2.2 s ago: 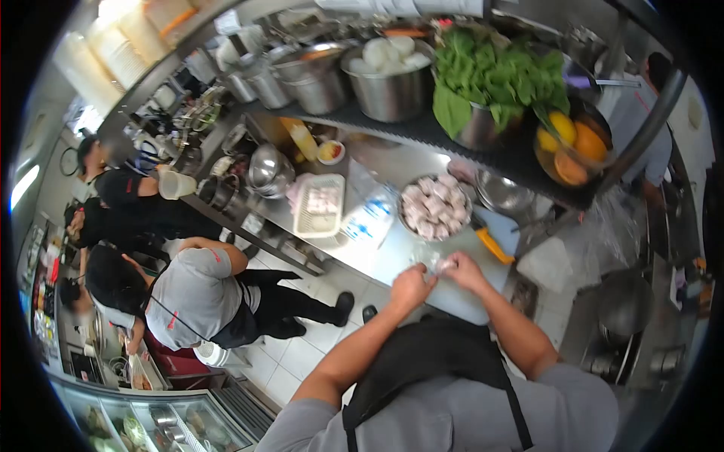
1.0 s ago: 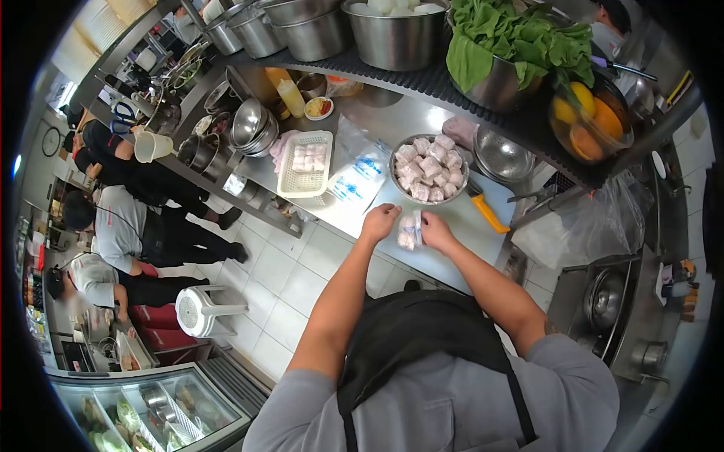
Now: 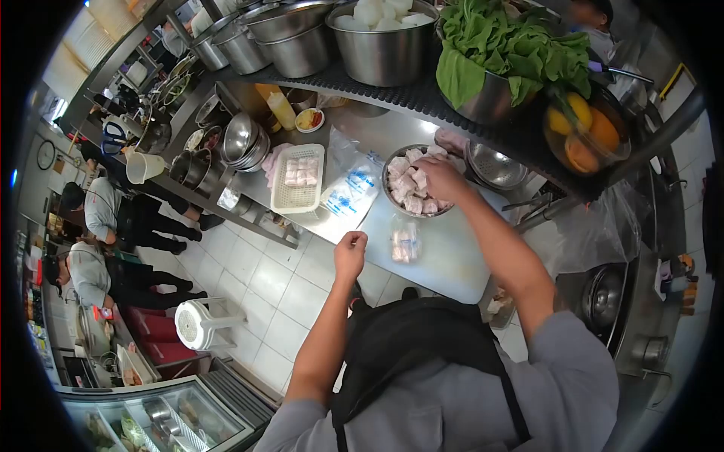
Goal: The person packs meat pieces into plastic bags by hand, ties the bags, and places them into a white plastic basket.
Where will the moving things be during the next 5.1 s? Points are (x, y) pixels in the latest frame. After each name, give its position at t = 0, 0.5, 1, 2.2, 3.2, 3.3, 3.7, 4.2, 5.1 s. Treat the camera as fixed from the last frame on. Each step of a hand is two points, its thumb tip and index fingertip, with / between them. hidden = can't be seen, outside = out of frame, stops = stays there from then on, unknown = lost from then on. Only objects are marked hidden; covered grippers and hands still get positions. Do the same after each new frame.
pale pink meat piece: hidden (426, 186) (436, 234) (413, 226) (409, 227) (407, 227) (405, 227) (409, 236) hidden
left hand: (364, 236)/(364, 237) (323, 275)/(325, 275) (415, 238)/(404, 234) (380, 224)/(375, 221) (391, 223)/(383, 220) (383, 225)/(376, 226) (384, 226)/(382, 229) (395, 217)/(385, 203) (389, 217)/(387, 221)
right hand: (426, 175)/(416, 165) (436, 187)/(421, 174) (439, 235)/(435, 225) (409, 231)/(405, 224) (406, 239)/(413, 225) (407, 237)/(413, 224) (407, 237)/(412, 222) (408, 243)/(407, 231) (396, 243)/(389, 231)

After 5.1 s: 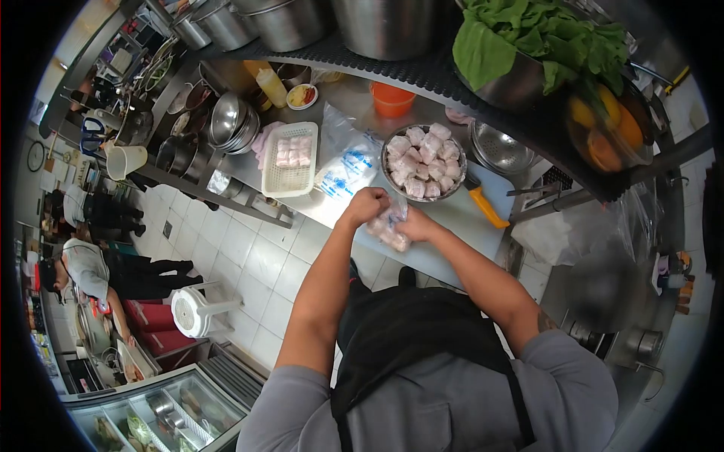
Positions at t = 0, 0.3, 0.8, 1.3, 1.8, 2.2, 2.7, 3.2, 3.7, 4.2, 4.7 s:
clear plastic bag of meat pieces: (389, 227) (391, 227) (416, 236) (406, 236) (396, 232) (396, 232) (396, 221) (408, 236) (398, 233) stops
pale pink meat piece: hidden hidden (440, 132) (440, 132) (437, 131) (456, 127) (429, 214) (416, 217) (415, 234) (417, 229) (432, 232)
left hand: (388, 201)/(386, 204) (387, 197)/(385, 199) (415, 210)/(401, 199) (402, 208)/(390, 206) (313, 284)/(310, 282) (317, 269)/(317, 268) (421, 224)/(407, 229) (420, 215)/(413, 220) (403, 264)/(396, 253) (409, 253)/(400, 247) (418, 254)/(419, 258)
right hand: (396, 228)/(388, 216) (400, 228)/(400, 223) (421, 245)/(421, 241) (453, 164)/(451, 157) (437, 137)/(446, 127) (454, 135)/(456, 120) (429, 221)/(429, 209) (419, 230)/(414, 224) (423, 238)/(413, 229) (421, 234)/(411, 222) (441, 226)/(429, 226)

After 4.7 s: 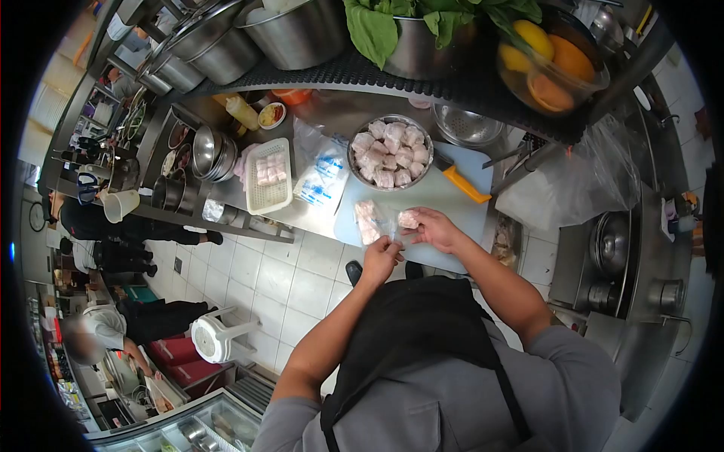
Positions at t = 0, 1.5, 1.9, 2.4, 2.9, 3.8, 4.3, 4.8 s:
pale pink meat piece: (407, 219) (391, 228) (388, 234) (388, 233) (389, 241) (384, 241) (384, 241) hidden
pale pink meat piece: hidden hidden hidden (384, 179) (384, 179) (383, 178) (418, 188) (413, 218)
left hand: (398, 243)/(400, 247) (409, 247)/(406, 246) (350, 242)/(351, 241) (413, 238)/(405, 243) (374, 249)/(365, 231) (333, 264)/(325, 255) (349, 246)/(345, 240) (408, 229)/(401, 230)
right hand: (415, 211)/(405, 213) (391, 225)/(383, 220) (394, 240)/(391, 225) (405, 237)/(392, 223) (401, 243)/(394, 237) (384, 188)/(386, 167) (423, 182)/(417, 183) (406, 229)/(398, 219)

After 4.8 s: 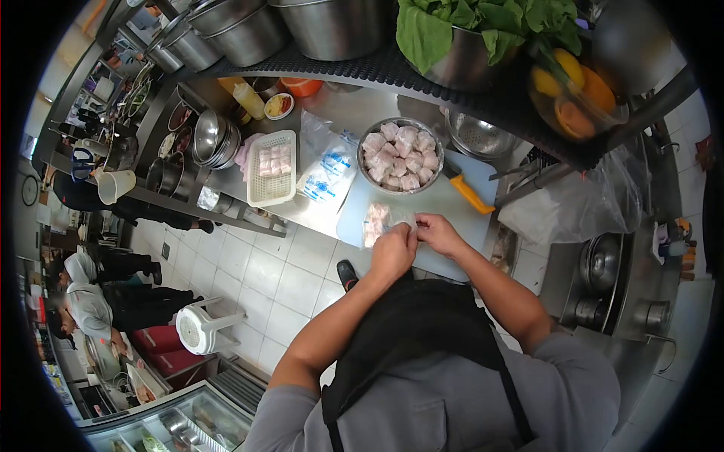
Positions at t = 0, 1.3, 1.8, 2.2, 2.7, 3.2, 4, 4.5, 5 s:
pale pink meat piece: (419, 224) (396, 229) (396, 229) hidden hidden hidden hidden hidden hidden
pale pink meat piece: hidden hidden (383, 155) (406, 170) (440, 215) (426, 225) (396, 208) stops
left hand: (415, 234)/(408, 234) (349, 255)/(338, 245) (335, 267)/(330, 264) (368, 206)/(373, 202) (443, 224)/(435, 207) (421, 224)/(414, 222) (429, 217)/(426, 210) (428, 220)/(423, 214) (414, 241)/(412, 235)
right hand: (412, 234)/(404, 223) (427, 210)/(425, 206) (383, 162)/(385, 145) (415, 176)/(399, 155) (455, 218)/(442, 204) (423, 235)/(423, 217) (402, 217)/(401, 205) (420, 229)/(420, 218) (435, 213)/(433, 207)

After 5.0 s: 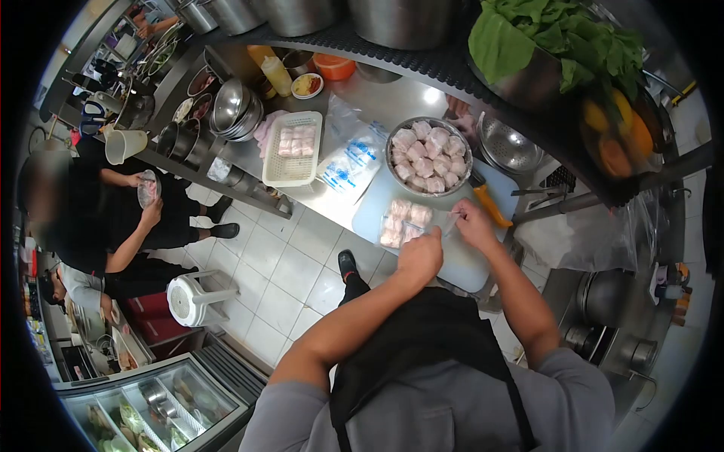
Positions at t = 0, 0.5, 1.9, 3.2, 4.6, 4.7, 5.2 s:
clear plastic bag of meat pieces: (408, 224) (413, 236) (440, 256) (454, 245) (433, 243) (428, 250) (409, 253)
pale pink meat piece: (420, 215) (428, 231) hidden hidden hidden hidden hidden
left hand: (433, 245)/(431, 240) (429, 274)/(426, 266) (428, 225)/(433, 238) (428, 229)/(438, 217) (431, 259)/(412, 277) (423, 265)/(416, 281) (415, 258)/(418, 251)
right hand: (455, 220)/(454, 213) (478, 254)/(470, 243) (451, 219)/(454, 228) (472, 241)/(471, 237) (440, 254)/(431, 223) (436, 259)/(432, 227) (419, 271)/(423, 235)

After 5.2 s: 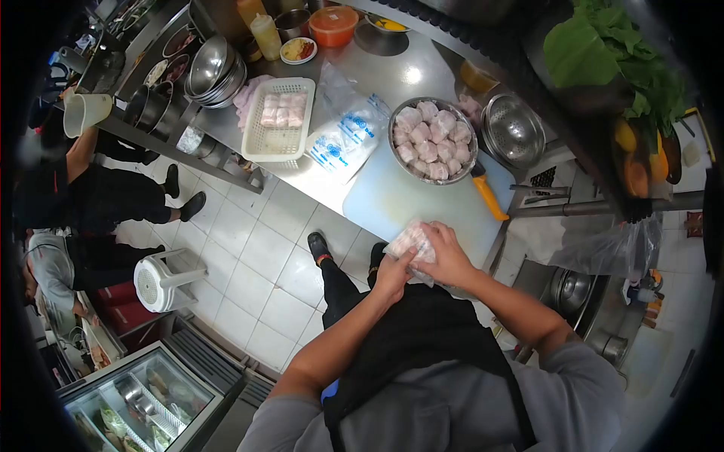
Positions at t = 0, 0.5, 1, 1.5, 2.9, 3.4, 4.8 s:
clear plastic bag of meat pieces: (412, 245) (361, 242) (264, 108) (279, 124) (273, 137) stops
left hand: (413, 248)/(413, 240) (359, 236)/(368, 229) (259, 124)/(255, 112) (269, 127)/(270, 121) (260, 150)/(257, 138) (263, 148)/(260, 138) (270, 148)/(268, 140)
right hand: (418, 263)/(424, 224) (371, 257)/(374, 216) (381, 206)/(387, 186) (363, 192)/(373, 180) (289, 137)/(289, 125) (290, 147)/(289, 133) (280, 129)/(283, 125)

